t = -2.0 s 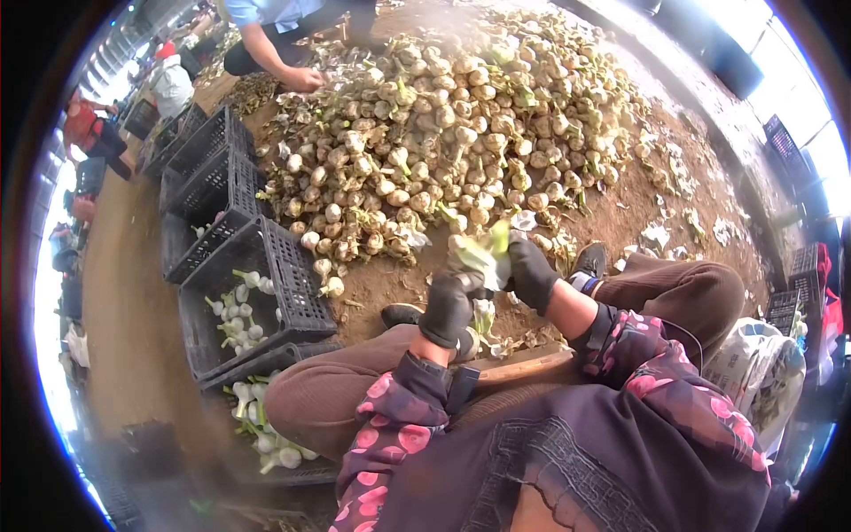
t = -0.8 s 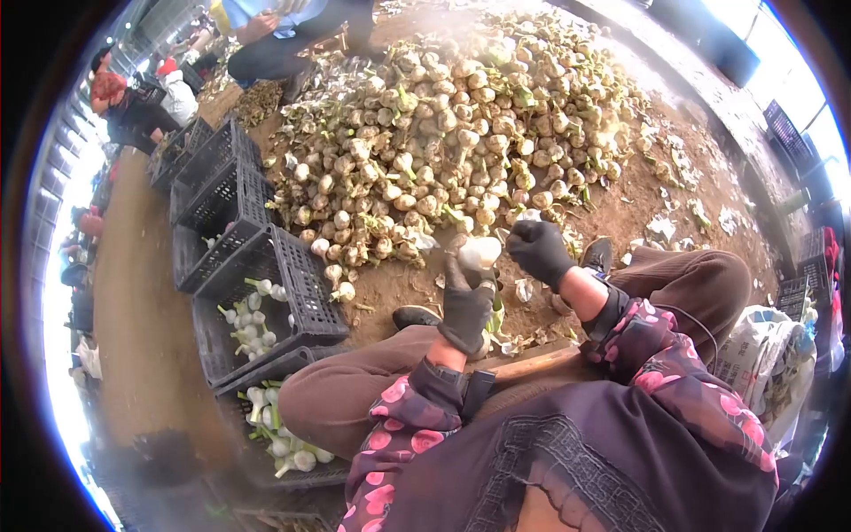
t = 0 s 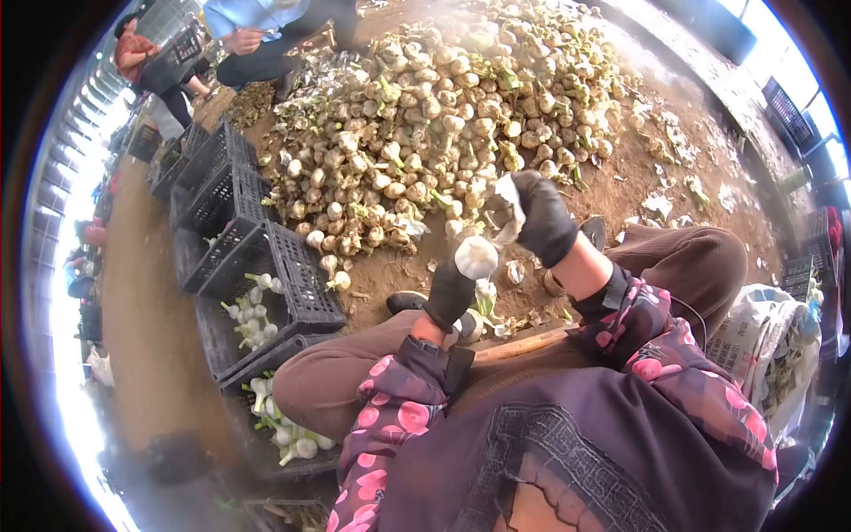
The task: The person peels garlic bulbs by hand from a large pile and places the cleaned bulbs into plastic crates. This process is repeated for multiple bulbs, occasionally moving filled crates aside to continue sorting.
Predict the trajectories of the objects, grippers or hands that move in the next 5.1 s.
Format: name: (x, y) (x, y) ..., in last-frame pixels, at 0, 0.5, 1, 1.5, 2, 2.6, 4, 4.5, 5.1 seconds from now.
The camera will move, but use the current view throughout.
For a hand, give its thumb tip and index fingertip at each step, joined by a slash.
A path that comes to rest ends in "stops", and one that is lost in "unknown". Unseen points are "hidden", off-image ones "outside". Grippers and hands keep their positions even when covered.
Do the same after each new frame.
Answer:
garlic bulb with green stem: (476, 258) (259, 317) hidden hidden hidden hidden hidden hidden hidden
garlic bulb with green stem: hidden hidden hidden (485, 115) (433, 222) (454, 221) (465, 220) (451, 235) (458, 238)
left hand: (481, 263)/(481, 237) (268, 324)/(252, 312) (394, 236)/(391, 222) (447, 255)/(444, 236) (403, 226)/(415, 225) (420, 230)/(437, 220) (474, 278)/(462, 263) (466, 245)/(444, 217) (470, 262)/(444, 229)
right hand: (510, 180)/(502, 185) (532, 256)/(539, 252) (476, 162)/(482, 151) (476, 142)/(487, 130) (429, 232)/(423, 205) (447, 247)/(449, 200) (493, 191)/(461, 201) (472, 222)/(467, 211) (466, 255)/(489, 246)

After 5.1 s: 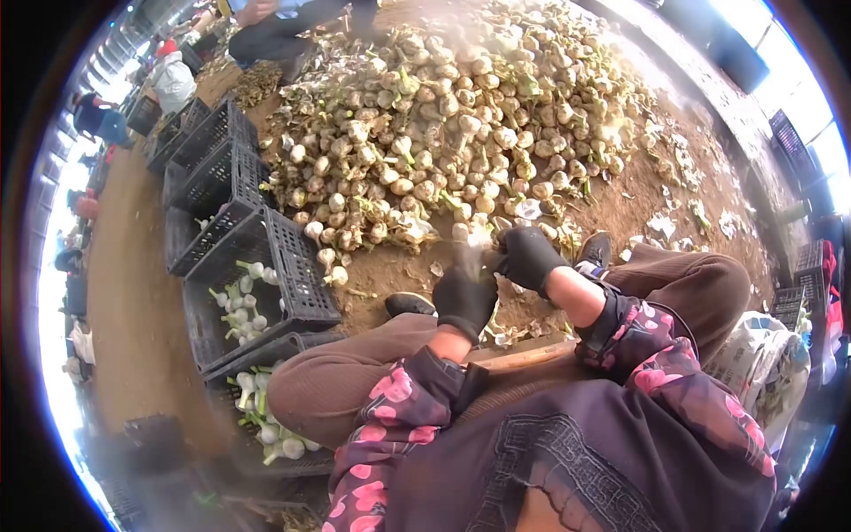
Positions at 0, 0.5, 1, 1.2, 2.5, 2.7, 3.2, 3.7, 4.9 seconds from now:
garlic bulb with green stem: (476, 245) (475, 244) (491, 238) (502, 240) (482, 258) (479, 246) (481, 253) (505, 263) (482, 258)
left hand: (486, 271)/(462, 235) (487, 261)/(458, 227) (481, 257)/(477, 229) (490, 267)/(485, 231) (507, 279)/(512, 281) (488, 270)/(501, 272) (493, 274)/(494, 284) (504, 292)/(514, 296) (503, 294)/(503, 286)
right hand: (483, 263)/(505, 256) (488, 254)/(498, 253) (516, 233)/(516, 233) (552, 188)/(549, 186) (482, 247)/(475, 235) (506, 211)/(503, 209) (513, 257)/(508, 244) (543, 191)/(544, 191) (479, 251)/(484, 237)

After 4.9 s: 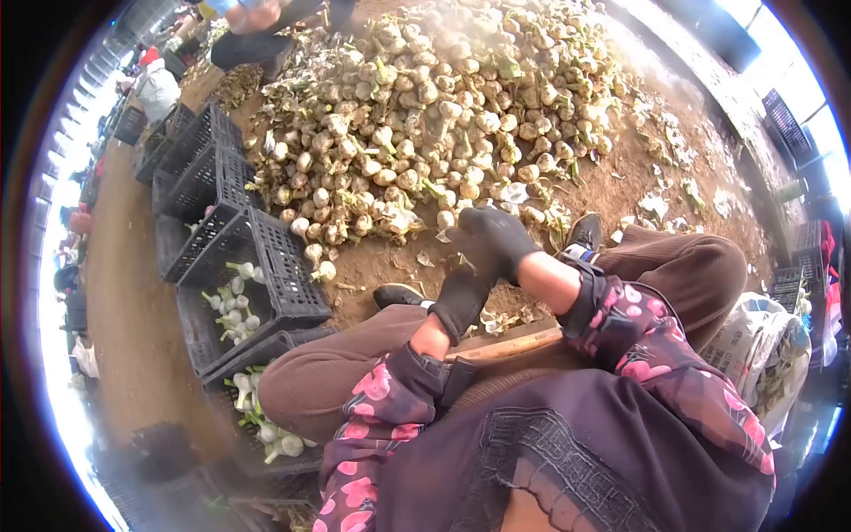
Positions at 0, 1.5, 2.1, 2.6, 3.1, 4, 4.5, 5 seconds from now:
garlic bulb with green stem: (464, 246) (257, 346) hidden hidden hidden hidden hidden hidden
large garlic bulb with thick green stem: hidden hidden (528, 88) (486, 153) (457, 226) (473, 215) (465, 247) (498, 215)
left hand: (489, 282)/(488, 273) (267, 302)/(267, 296) (455, 244)/(454, 241) (442, 231)/(445, 222) (440, 230)/(449, 228) (443, 239)/(441, 207) (433, 230)/(426, 221) (447, 248)/(445, 241)
right hand: (458, 239)/(464, 225) (519, 174)/(523, 174) (525, 90)/(529, 87) (483, 167)/(485, 138) (467, 245)/(443, 196) (493, 210)/(463, 188) (470, 266)/(451, 224) (494, 244)/(500, 188)

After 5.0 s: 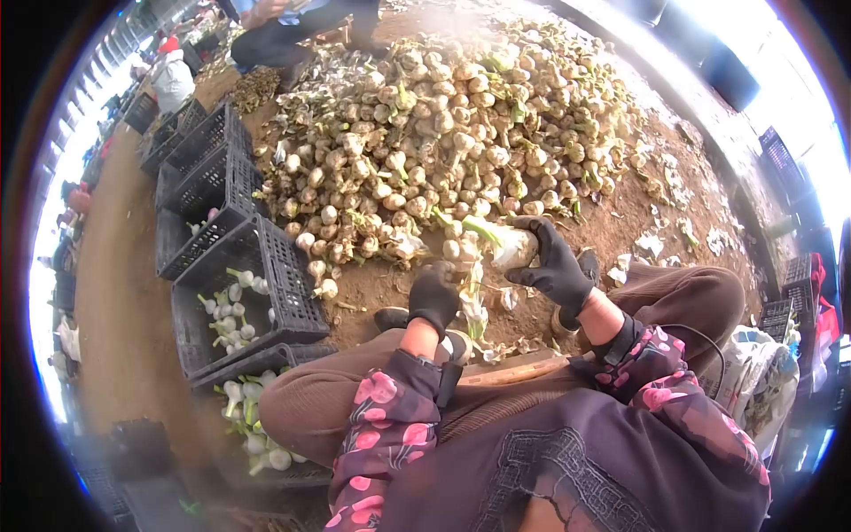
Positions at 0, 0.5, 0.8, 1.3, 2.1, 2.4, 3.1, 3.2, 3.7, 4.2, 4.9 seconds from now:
large garlic bulb with thick green stem: (513, 247) (493, 263) (492, 264) (483, 274) (487, 266) (501, 273) (487, 263) (474, 262) (496, 260) (502, 259) (245, 424)
left hand: (456, 275)/(454, 269) (469, 258)/(462, 238) (467, 259)/(459, 233) (462, 272)/(463, 248) (473, 272)/(472, 258) (468, 280)/(472, 271) (490, 281)/(466, 248) (481, 283)/(449, 250) (485, 290)/(480, 254) (470, 278)/(495, 282) (298, 311)/(303, 289)
right hand: (508, 275)/(515, 222) (495, 282)/(493, 244) (495, 280)/(494, 242) (486, 291)/(483, 254) (498, 248)/(472, 245) (517, 240)/(491, 235) (502, 258)/(496, 243) (498, 262)/(501, 248) (515, 249)/(519, 254) (553, 236)/(559, 241) (521, 255)/(519, 259)

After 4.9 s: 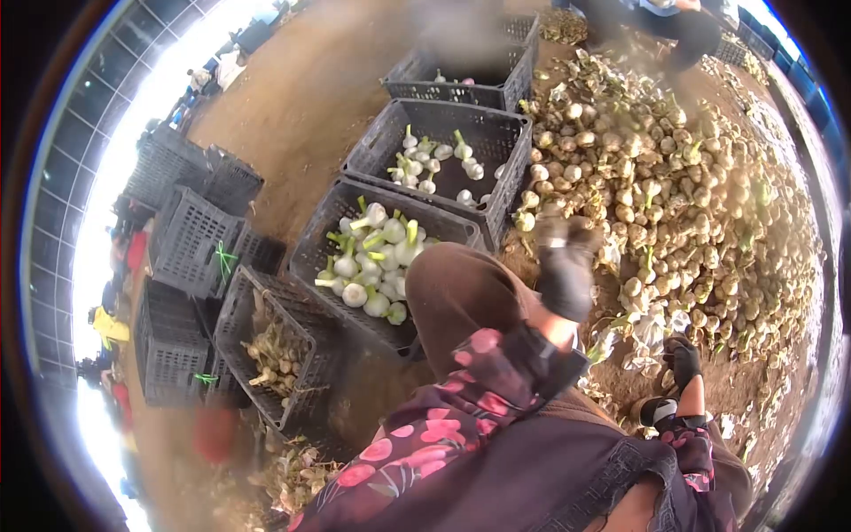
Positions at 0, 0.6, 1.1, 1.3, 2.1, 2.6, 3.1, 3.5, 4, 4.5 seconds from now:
small garlic bulb with short stem: hidden hidden hidden hidden (672, 316) (678, 320) (672, 325) (672, 333) (685, 340) (680, 321)
left hand: (556, 222)/(571, 212) (660, 395)/(667, 391) (650, 387)/(661, 379) (649, 365)/(657, 358) (662, 304)/(668, 302) (663, 314)/(672, 295) (655, 315)/(669, 299) (653, 335)/(686, 314) (633, 339)/(642, 332) (641, 320)/(644, 294)
right hand: (671, 340)/(667, 341) (611, 322)/(621, 300) (619, 420)/(613, 414) (666, 366)/(667, 354) (661, 330)/(683, 307) (669, 334)/(692, 311) (667, 334)/(683, 313) (686, 326)/(676, 325) (707, 327)/(694, 315) (693, 328)/(691, 311)

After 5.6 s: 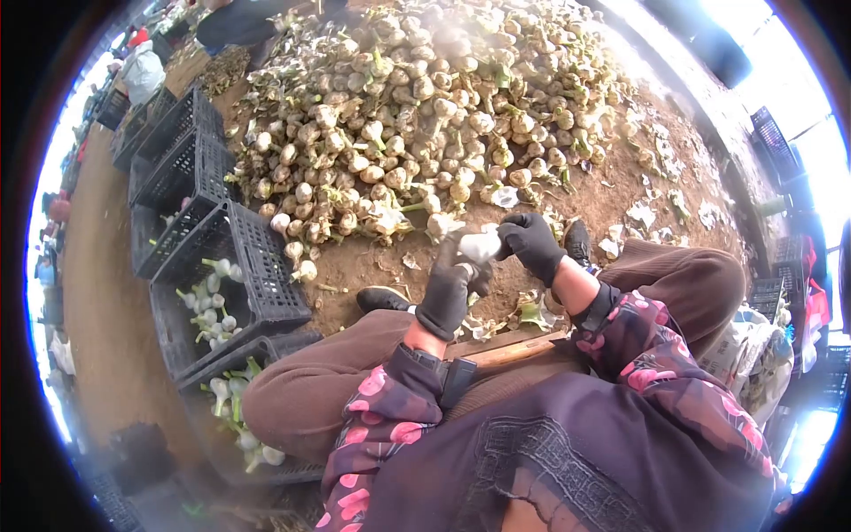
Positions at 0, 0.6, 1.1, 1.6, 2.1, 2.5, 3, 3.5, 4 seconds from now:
small garlic bulb with short stem: (479, 246) (323, 245) hidden hidden hidden hidden hidden hidden hidden
small garlic bulb with long stem: (441, 226) (441, 226) (431, 225) (429, 220) (463, 237) (471, 223) (466, 233) (483, 253) (495, 238)
left hand: (471, 268)/(473, 231) (333, 251)/(339, 235) (450, 241)/(451, 229) (421, 229)/(427, 229) (452, 238)/(452, 222) (453, 239)/(457, 221) (452, 244)/(451, 211) (463, 259)/(475, 233) (467, 294)/(458, 279)
right hand: (494, 233)/(494, 242) (490, 248)/(500, 252) (433, 233)/(425, 214) (450, 233)/(433, 205) (468, 258)/(455, 220) (477, 242)/(467, 206) (482, 217)/(471, 214) (480, 219)/(456, 229) (496, 206)/(483, 216)

